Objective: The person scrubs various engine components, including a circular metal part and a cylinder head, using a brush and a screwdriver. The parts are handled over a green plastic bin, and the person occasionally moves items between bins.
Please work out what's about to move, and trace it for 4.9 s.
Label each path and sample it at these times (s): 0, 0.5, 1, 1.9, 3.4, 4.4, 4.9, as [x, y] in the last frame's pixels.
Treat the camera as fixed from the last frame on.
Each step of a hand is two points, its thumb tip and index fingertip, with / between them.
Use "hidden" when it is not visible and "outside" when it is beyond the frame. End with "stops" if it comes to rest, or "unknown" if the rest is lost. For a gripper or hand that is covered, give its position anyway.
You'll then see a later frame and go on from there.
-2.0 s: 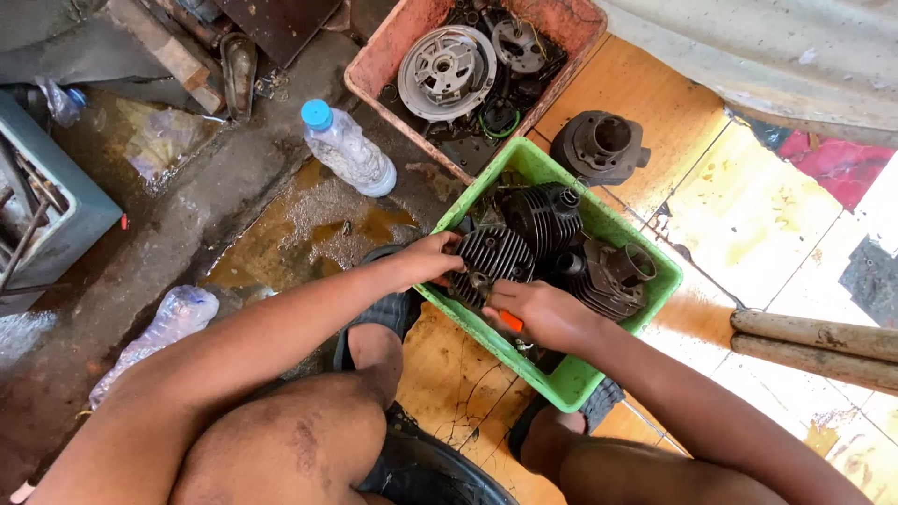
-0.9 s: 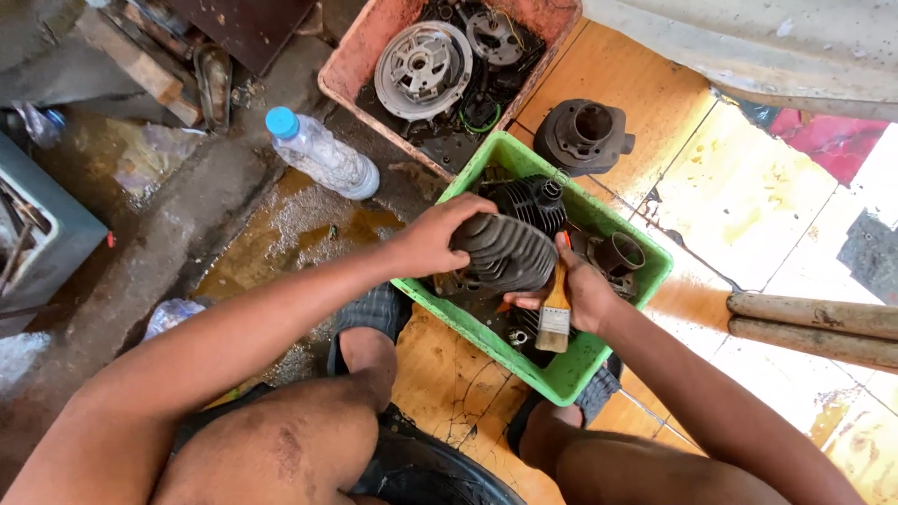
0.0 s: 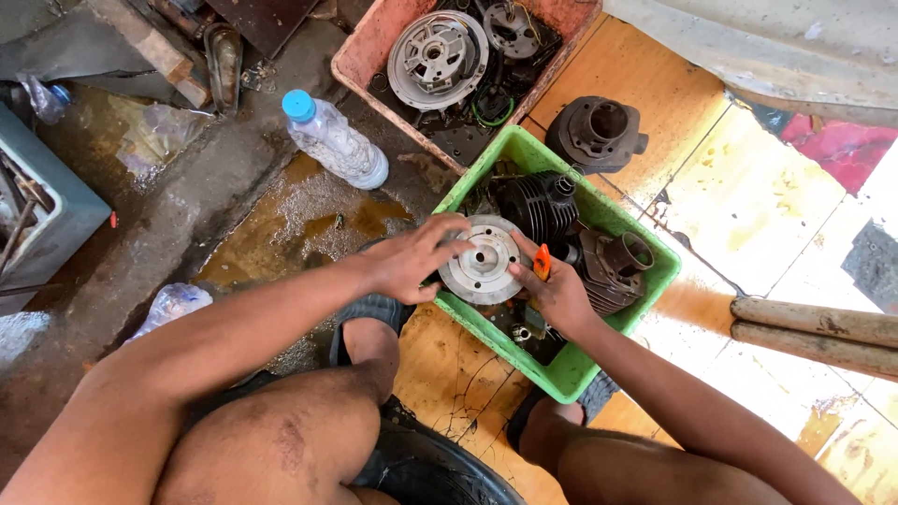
orange-handled paintbrush: [540, 278] [539, 273] [560, 258] [495, 272] [482, 257] [494, 267] [499, 250]
left hand: [433, 278]/[469, 242] [458, 259]/[452, 246] [454, 257]/[447, 240] [466, 284]/[446, 210] [431, 250]/[444, 227] [433, 251]/[446, 236] [432, 252]/[445, 240]
right hand: [512, 272]/[514, 238] [521, 255]/[521, 277] [549, 232]/[542, 241] [483, 275]/[475, 267] [464, 249]/[457, 238] [478, 269]/[478, 273] [488, 259]/[490, 269]

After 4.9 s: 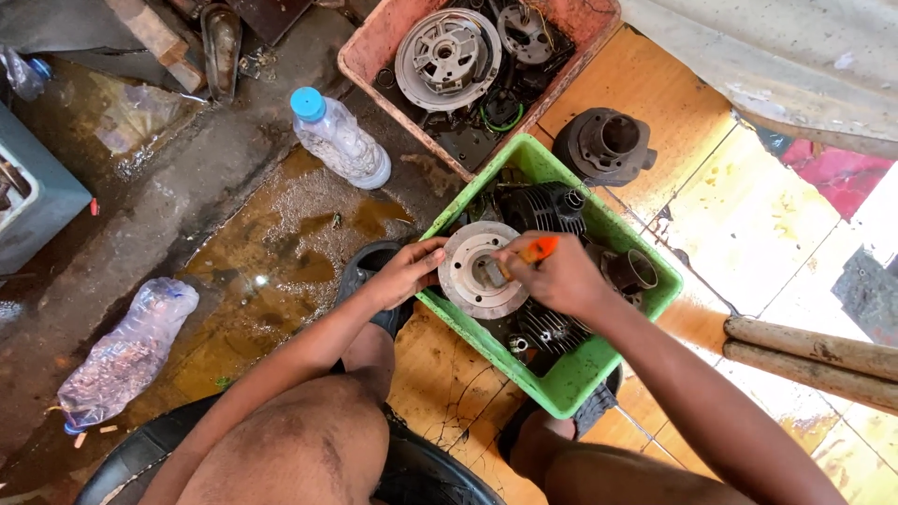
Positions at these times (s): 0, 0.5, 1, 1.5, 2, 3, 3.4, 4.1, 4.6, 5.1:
orange-handled paintbrush: [519, 257] [508, 281] [517, 293] [552, 270] [575, 288] [564, 288] [540, 303] [525, 287] [514, 273] [527, 297]
left hand: [443, 252]/[456, 240] [443, 251]/[451, 241] [449, 258]/[458, 239] [455, 272]/[458, 235] [472, 305]/[485, 256] [475, 314]/[494, 279] [476, 280]/[489, 229] [460, 220]/[483, 217] [473, 243]/[477, 222] [458, 244]/[454, 223]
right hand: [508, 265]/[509, 275] [491, 280]/[473, 274] [498, 286]/[485, 289] [537, 278]/[527, 272] [555, 280]/[548, 280] [550, 282]/[544, 274] [524, 287]/[521, 270] [510, 278]/[503, 267] [502, 267]/[493, 266] [512, 303]/[501, 275]

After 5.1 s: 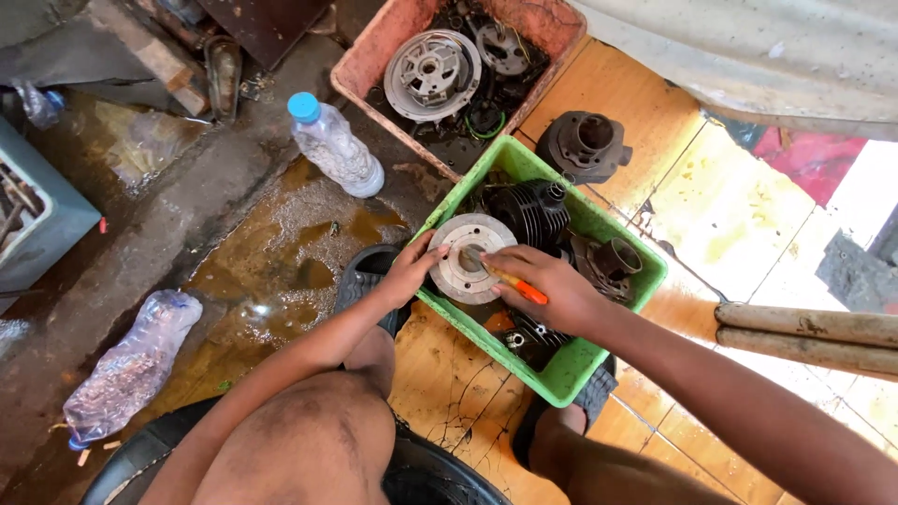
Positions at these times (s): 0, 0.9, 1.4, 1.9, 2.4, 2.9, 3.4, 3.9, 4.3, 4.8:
orange-handled paintbrush: [509, 279] [532, 267] [506, 232] [522, 251] [480, 257] [492, 239] [462, 268] [479, 243] [459, 258] [469, 250]
left hand: [447, 244]/[442, 228] [438, 244]/[447, 230] [449, 272]/[449, 237] [433, 252]/[443, 237] [429, 235]/[447, 236] [431, 240]/[444, 237] stops
right hand: [496, 286]/[485, 261] [521, 267]/[513, 251] [492, 236]/[496, 234] [514, 248]/[504, 247] [460, 252]/[471, 257] [475, 235]/[481, 250] [452, 273]/[460, 278] [460, 235]/[471, 247] [447, 258]/[461, 266] [451, 243]/[455, 272]

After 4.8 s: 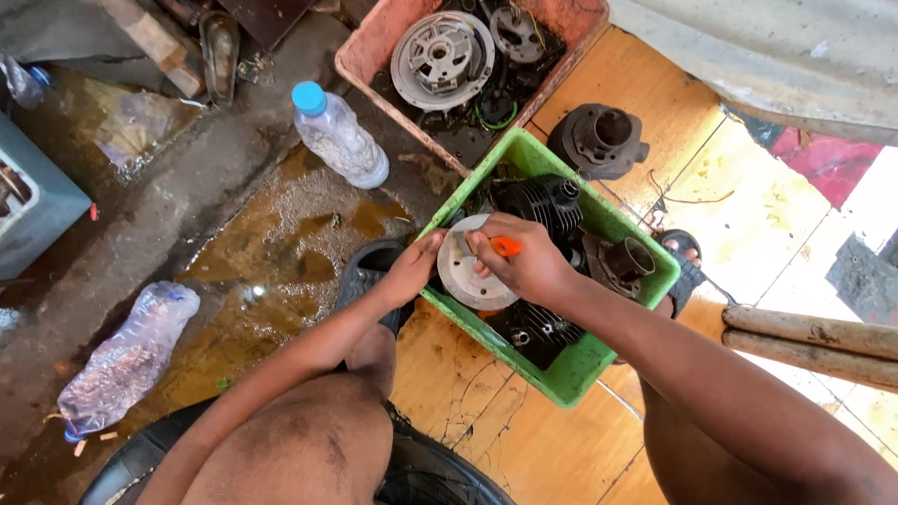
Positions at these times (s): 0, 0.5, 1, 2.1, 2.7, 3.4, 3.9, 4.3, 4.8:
orange-handled paintbrush: [491, 245] [492, 249] [486, 246] [499, 266] [506, 314] [512, 336] [531, 317] [567, 275] [551, 245]
left hand: [442, 233]/[456, 227] [439, 234]/[455, 229] [439, 236]/[457, 229] [438, 237]/[454, 234] [435, 236]/[454, 231] [437, 235]/[456, 232] [440, 242]/[453, 233] [438, 248]/[449, 240] [438, 251]/[448, 239]
right hand: [472, 237]/[474, 268] [476, 240]/[475, 264] [470, 237]/[480, 262] [481, 260]/[491, 277] [496, 310]/[493, 307] [499, 337]/[496, 325] [517, 314]/[518, 315] [546, 274]/[557, 296] [534, 240]/[549, 270]

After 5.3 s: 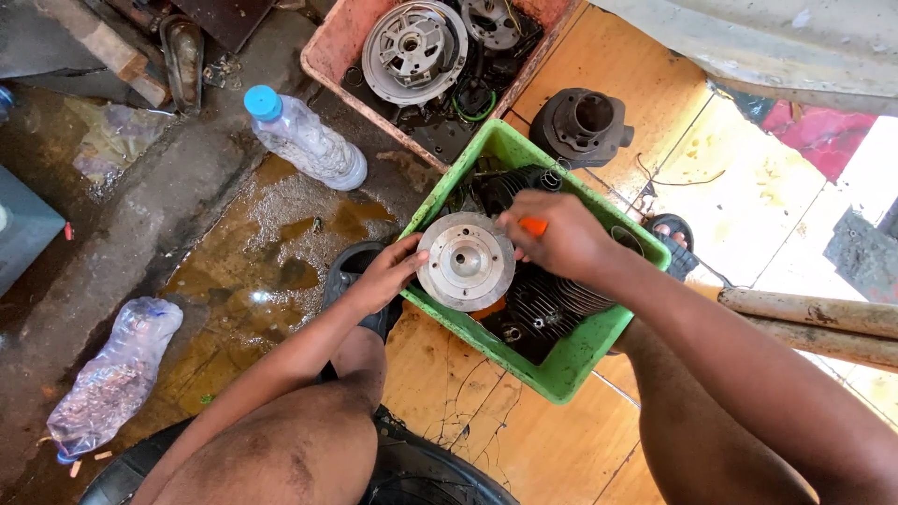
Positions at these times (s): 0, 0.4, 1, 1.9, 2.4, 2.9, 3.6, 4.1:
orange-handled paintbrush: [523, 226] [464, 244] [419, 258] [469, 245] [480, 285] [508, 290] [509, 257] [492, 249]
left hand: [418, 256]/[425, 237] [413, 244]/[425, 234] [411, 243]/[428, 239] [439, 256]/[436, 209] [461, 291]/[461, 227] [437, 294]/[452, 242] [491, 470]/[475, 398] [478, 391]/[459, 331]
right hand: [505, 218]/[515, 237] [447, 230]/[452, 248] [400, 260]/[415, 262] [459, 230]/[475, 245] [468, 281]/[472, 266] [511, 319]/[501, 290] [510, 275]/[500, 253] [486, 258]/[495, 256]

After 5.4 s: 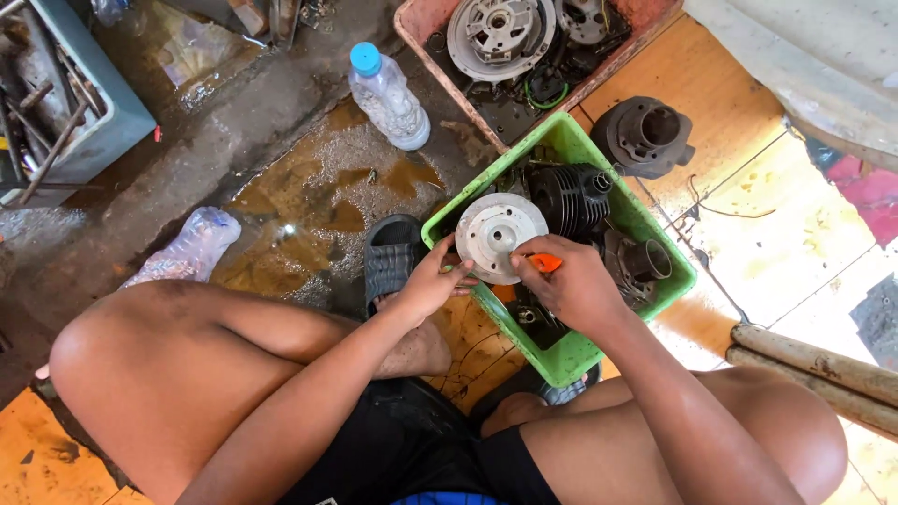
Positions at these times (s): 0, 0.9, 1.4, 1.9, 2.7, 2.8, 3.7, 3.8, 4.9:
orange-handled paintbrush: [533, 262] [516, 276] [516, 288] [551, 251] [576, 239] [563, 249] [536, 244] [528, 246] [497, 250]
left hand: [470, 261]/[451, 237] [473, 260]/[456, 228] [471, 260]/[457, 235] [471, 260]/[459, 247] [468, 254]/[456, 254] [467, 252]/[455, 249] [463, 264]/[450, 235] [466, 266]/[451, 234] [469, 283]/[459, 229]
right hand: [519, 263]/[517, 259] [497, 281]/[495, 264] [504, 287]/[497, 275] [537, 255]/[530, 240] [548, 236]/[546, 216] [541, 243]/[535, 224] [520, 244]/[509, 225] [511, 248]/[503, 229] [486, 255]/[476, 240]

